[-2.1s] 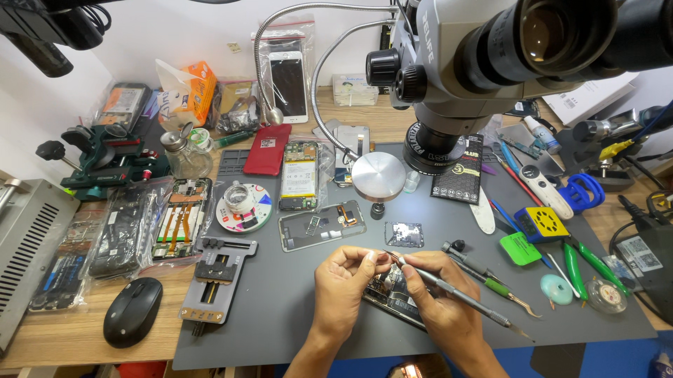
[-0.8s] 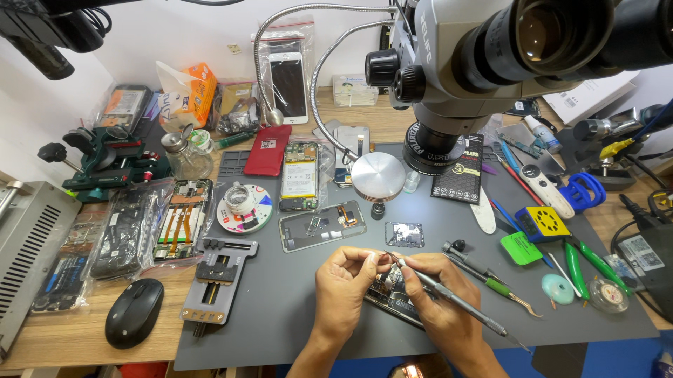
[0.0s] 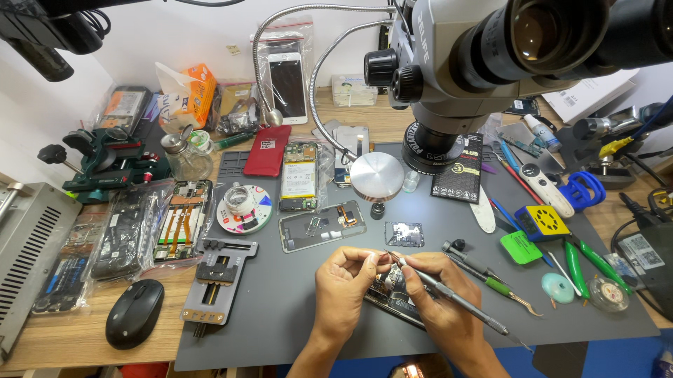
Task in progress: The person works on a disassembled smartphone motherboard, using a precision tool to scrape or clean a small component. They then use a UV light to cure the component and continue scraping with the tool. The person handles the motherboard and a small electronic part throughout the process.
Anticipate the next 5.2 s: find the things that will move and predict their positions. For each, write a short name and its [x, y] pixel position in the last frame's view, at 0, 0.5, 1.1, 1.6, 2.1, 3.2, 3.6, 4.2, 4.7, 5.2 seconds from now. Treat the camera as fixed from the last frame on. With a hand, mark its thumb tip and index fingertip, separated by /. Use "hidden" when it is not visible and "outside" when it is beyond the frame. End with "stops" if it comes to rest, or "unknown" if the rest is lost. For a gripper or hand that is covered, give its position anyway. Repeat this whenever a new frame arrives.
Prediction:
gray metal precision scalpel: [460, 300] [464, 299] [458, 293] [464, 292] [475, 303] [495, 335] [490, 296] [524, 289] [505, 301] [495, 288]
tiny electronic component: [386, 253] [376, 247] [369, 244] [371, 248] [385, 253] [396, 293] [343, 272] stops
left hand: [375, 256]/[376, 258] [368, 255]/[369, 256] [365, 252]/[366, 245] [361, 254]/[364, 246] [374, 266]/[376, 249] [387, 303]/[386, 294] [334, 279]/[340, 276] stops
right hand: [407, 271]/[408, 261] [418, 263]/[418, 252] [413, 267]/[412, 254] [419, 265]/[419, 254] [428, 264]/[419, 248] [425, 290]/[413, 279] [448, 278]/[442, 258] [489, 245]/[460, 228] [473, 257]/[459, 248] [491, 312]/[530, 354]

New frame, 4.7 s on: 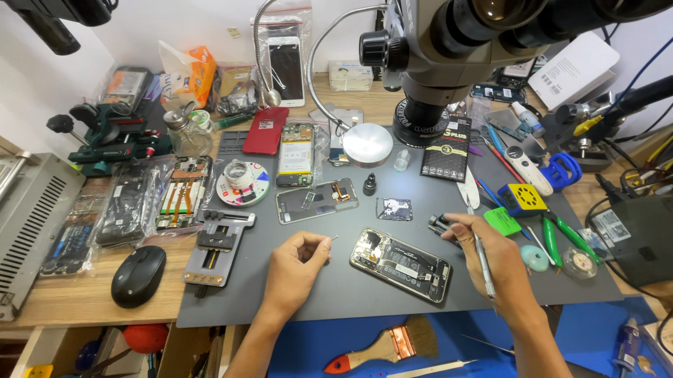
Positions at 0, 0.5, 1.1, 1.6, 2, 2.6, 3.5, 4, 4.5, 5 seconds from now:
gray metal precision scalpel: [483, 260] [473, 253] [481, 278] stops
yellow and blue UV curing lamp: [523, 200] [523, 200] [525, 196] [432, 229] [364, 241] [357, 243] [356, 242] stops
tiny electronic component: [333, 238] [335, 240] [337, 239] [350, 256] [344, 251] stops
left hand: [328, 244]/[331, 247] [329, 243]/[331, 245] [331, 244]/[333, 247] [344, 258]/[344, 263] [340, 256]/[343, 260] [342, 257]/[344, 263] [339, 255]/[343, 260] stops
right hand: [456, 227]/[444, 220] [472, 278]/[506, 315] [509, 196]/[540, 193] [433, 239]/[426, 205] [363, 238]/[346, 233] [354, 242]/[336, 236] stops

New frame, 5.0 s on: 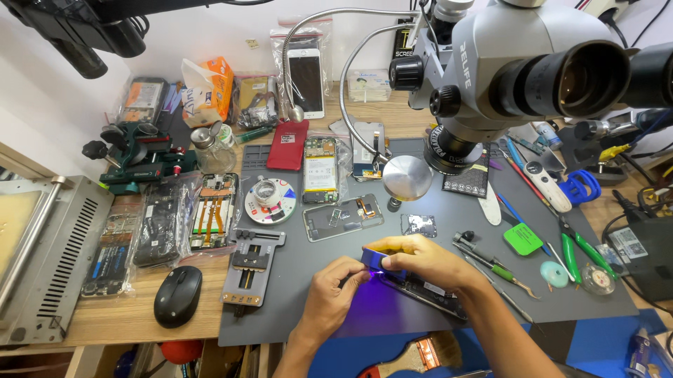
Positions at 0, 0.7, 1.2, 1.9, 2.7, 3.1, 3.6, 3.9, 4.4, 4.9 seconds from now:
yellow and blue UV curing lamp: [383, 260] [382, 260] [383, 260] [382, 259] [381, 258] [355, 253] [340, 264] stops
tiny electronic component: [373, 273] [373, 273] [373, 271] [373, 271] [372, 270] [334, 260] [388, 250] [399, 239] [406, 229] [410, 231]
left hand: [366, 273]/[368, 277] [366, 272]/[367, 276] [366, 271]/[368, 276] [366, 271]/[367, 276] [367, 270]/[366, 275] [325, 266]/[329, 266] [381, 257]/[387, 260] [393, 247]/[397, 249] [401, 234]/[404, 224] [406, 232]/[408, 231]
right hand: [383, 263]/[364, 251] [383, 263]/[363, 249] [383, 263]/[364, 248] [383, 262]/[363, 250] [380, 260]/[362, 252] [340, 276]/[346, 229] [392, 252]/[386, 242] [408, 235]/[396, 241] [420, 230]/[415, 231] [415, 239]/[422, 221]

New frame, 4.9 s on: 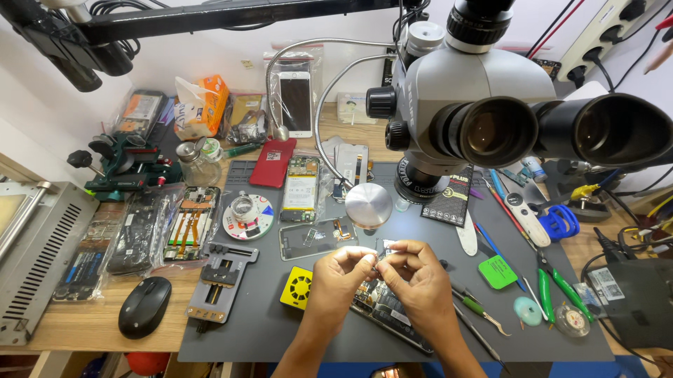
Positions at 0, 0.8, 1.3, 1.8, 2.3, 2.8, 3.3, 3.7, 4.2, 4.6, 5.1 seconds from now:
gray metal precision scalpel: [475, 332] [475, 332] [475, 332] [475, 332] [475, 332] [467, 320] [497, 282] [461, 282] [434, 291] [432, 295] [433, 297]
tiny electronic component: [377, 258] [377, 260] [379, 263] [384, 264] [361, 259] [356, 260] [365, 253] stops
left hand: [374, 258]/[377, 258] [375, 258]/[376, 263] [376, 261]/[380, 263] [380, 264]/[383, 271] [352, 257]/[351, 248] [351, 261]/[348, 255] [361, 258]/[361, 253] [369, 260]/[366, 257] stops
right hand: [381, 267]/[391, 248] [380, 267]/[387, 248] [383, 268]/[386, 253] [384, 273]/[387, 270] [487, 295]/[480, 295] [467, 327]/[471, 334] [476, 281]/[468, 266] [416, 266]/[424, 262] [404, 273]/[398, 262] [400, 275]/[394, 268] [398, 275]/[392, 268]

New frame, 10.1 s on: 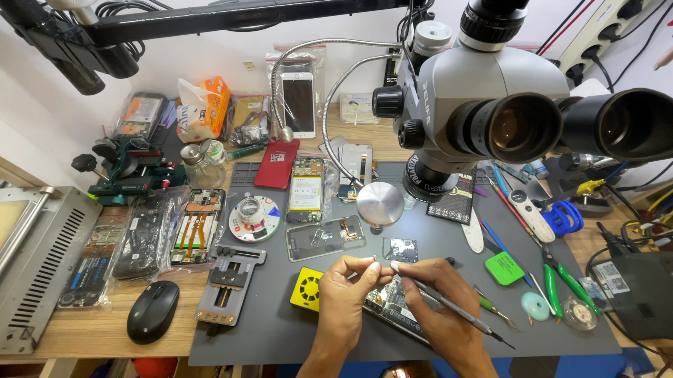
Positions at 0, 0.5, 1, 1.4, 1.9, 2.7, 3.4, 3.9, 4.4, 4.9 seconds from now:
gray metal precision scalpel: [448, 303] [448, 300] [448, 300] [448, 299] [449, 299] [448, 303] [444, 304] [449, 308] [536, 302] [585, 321]
right hand: [407, 280]/[400, 269] [408, 278]/[402, 270] [409, 278]/[403, 270] [409, 278]/[403, 270] [409, 278]/[402, 270] [407, 279]/[401, 271] [404, 281]/[399, 272] [409, 282]/[403, 271] [498, 280]/[490, 274] [547, 289]/[539, 287]

